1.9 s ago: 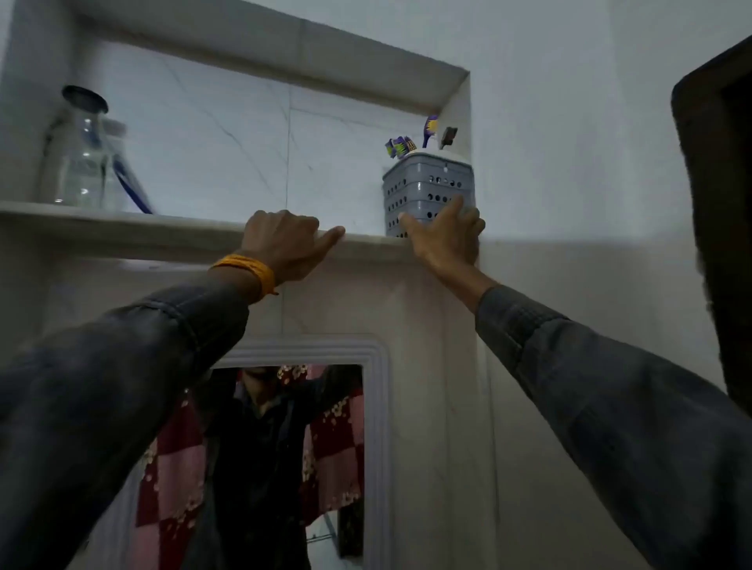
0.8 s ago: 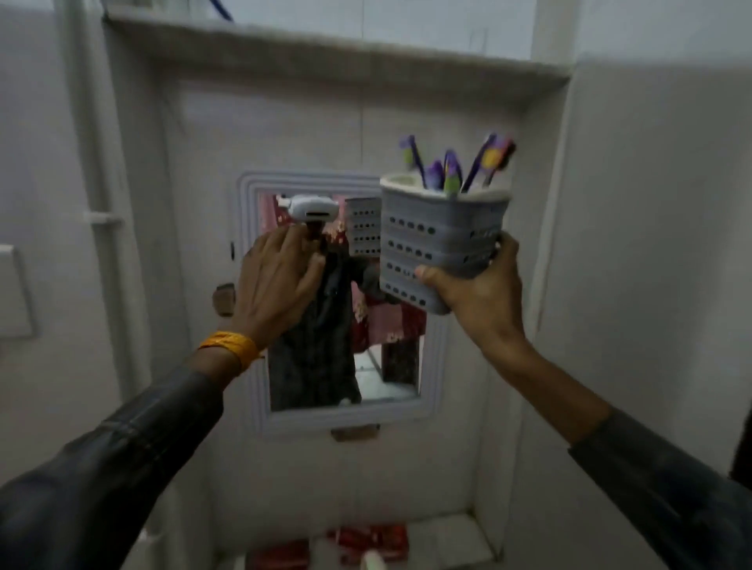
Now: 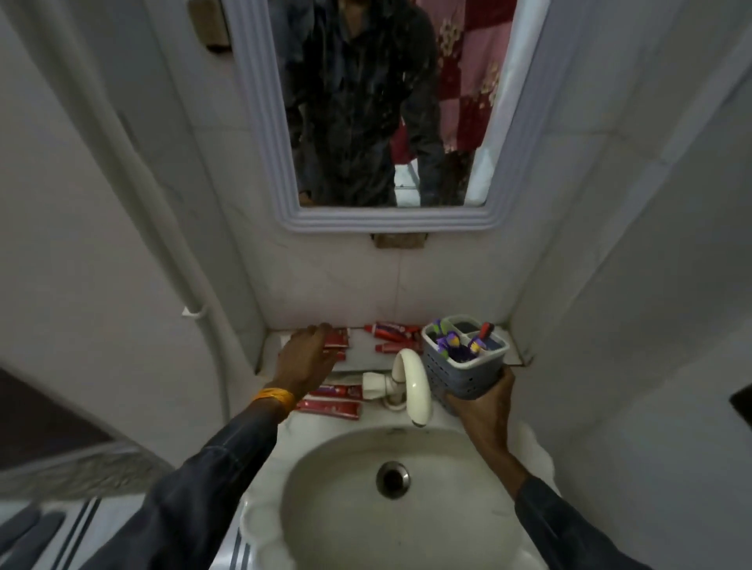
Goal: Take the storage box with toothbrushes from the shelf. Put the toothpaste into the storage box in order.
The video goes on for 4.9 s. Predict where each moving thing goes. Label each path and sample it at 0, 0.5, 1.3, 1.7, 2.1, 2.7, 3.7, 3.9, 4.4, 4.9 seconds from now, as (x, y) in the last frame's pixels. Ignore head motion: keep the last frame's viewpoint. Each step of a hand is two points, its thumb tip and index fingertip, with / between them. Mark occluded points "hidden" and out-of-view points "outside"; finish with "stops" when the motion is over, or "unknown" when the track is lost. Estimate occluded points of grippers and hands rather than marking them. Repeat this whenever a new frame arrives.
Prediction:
gray perforated storage box with toothbrushes: (463, 361) (465, 379) (471, 383) stops
wide red toothpaste tube: (334, 337) (318, 330) (381, 280) (455, 317) (453, 359) (448, 359) hidden hidden hidden hidden
slim red toothpaste tube: (336, 355) (336, 355) (336, 355) (336, 355) (336, 355) (325, 349) (453, 357) stops
wide red printed toothpaste tube: (395, 331) (395, 331) (395, 331) (395, 331) (395, 331) (395, 331) (395, 331) (395, 331) (418, 304) (430, 291)
left hand: (335, 353)/(330, 328) (309, 346)/(306, 333) (401, 313)/(391, 302) (459, 342)/(451, 326) (440, 333)/(440, 331) (315, 350)/(315, 337) (430, 319)/(423, 318) (390, 320)/(391, 310) (400, 331)/(390, 321) (402, 327)/(399, 318)
right hand: (437, 392)/(485, 363) (428, 415)/(484, 378) (429, 417)/(485, 381) (435, 415)/(483, 373) (432, 421)/(484, 385) stops

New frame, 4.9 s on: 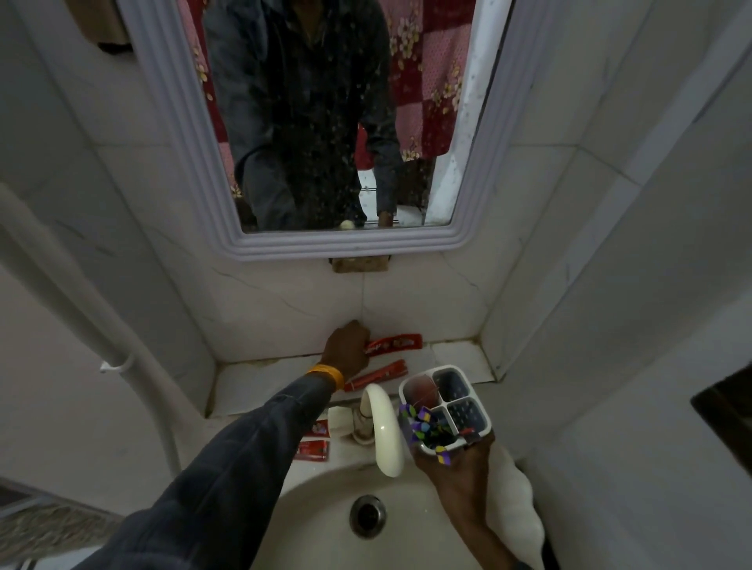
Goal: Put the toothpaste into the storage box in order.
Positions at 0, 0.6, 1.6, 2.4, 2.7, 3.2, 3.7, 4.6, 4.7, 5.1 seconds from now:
gray perforated storage box with toothbrushes: (444, 411) (445, 415) (442, 416) (425, 418) (446, 411) stops
slim red toothpaste tube: (422, 391) (429, 398) (426, 403) (404, 412) (424, 404) (424, 408) (430, 411) (423, 412) (425, 412) (430, 415)
wide red printed toothpaste tube: (392, 344) (492, 409) (466, 408) (438, 423) (458, 410) (460, 421) (486, 444) (461, 432) (463, 436) (487, 450)
slim red toothpaste tube: (376, 376) hidden (379, 334) (423, 391) (445, 383) (443, 385) hidden hidden hidden hidden
small red labeled toothpaste tube: (320, 429) (320, 429) (320, 429) (320, 429) (318, 427) (312, 384) (461, 382) (443, 393) stops
slim plain red toothpaste tube: (311, 450) (311, 450) (311, 450) (311, 450) (311, 450) (311, 450) (304, 448) (295, 445) (298, 435) (421, 357)
left hand: (369, 353)/(365, 343) (445, 363)/(446, 360) (381, 357)/(376, 346) (368, 354)/(368, 350) (322, 447)/(321, 423) (328, 372)/(318, 363) (462, 375)/(456, 360) (313, 431)/(298, 418) (316, 415)/(304, 403) (423, 334)/(411, 323)
right hand: (409, 459)/(461, 412) (405, 449)/(459, 402) (410, 465)/(462, 415) (390, 465)/(446, 420) (408, 460)/(468, 417) (407, 459)/(464, 417) (405, 454)/(451, 408) (407, 459)/(463, 414) (406, 460)/(462, 414) (403, 456)/(456, 410)

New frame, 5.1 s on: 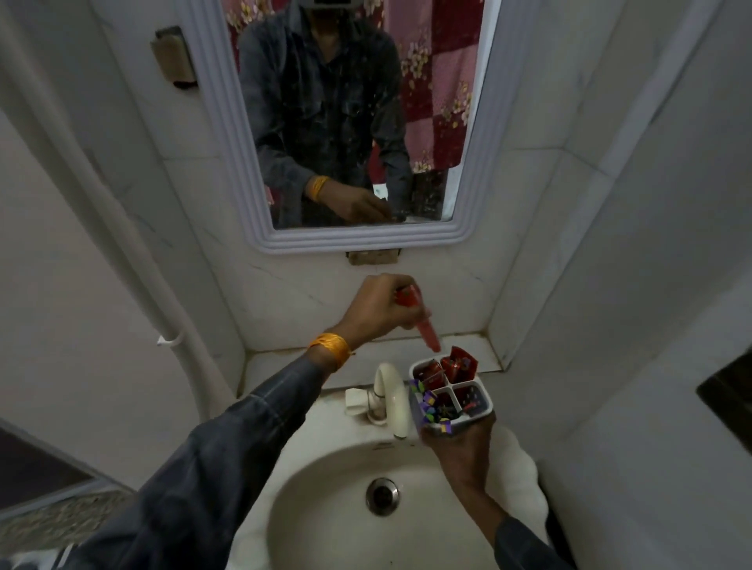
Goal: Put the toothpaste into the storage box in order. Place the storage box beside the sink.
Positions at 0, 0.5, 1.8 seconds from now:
gray perforated storage box with toothbrushes: (451, 395) (453, 405) (478, 330)
slim red toothpaste tube: (431, 376) hidden (463, 309)
wide red printed toothpaste tube: (462, 363) hidden (492, 301)
slim plain red toothpaste tube: (421, 319) (470, 372) (485, 302)
left hand: (427, 312)/(417, 304) (466, 381)/(468, 369) (430, 317)/(416, 294)
right hand: (413, 430)/(462, 391) (416, 427)/(457, 397) (444, 341)/(499, 342)

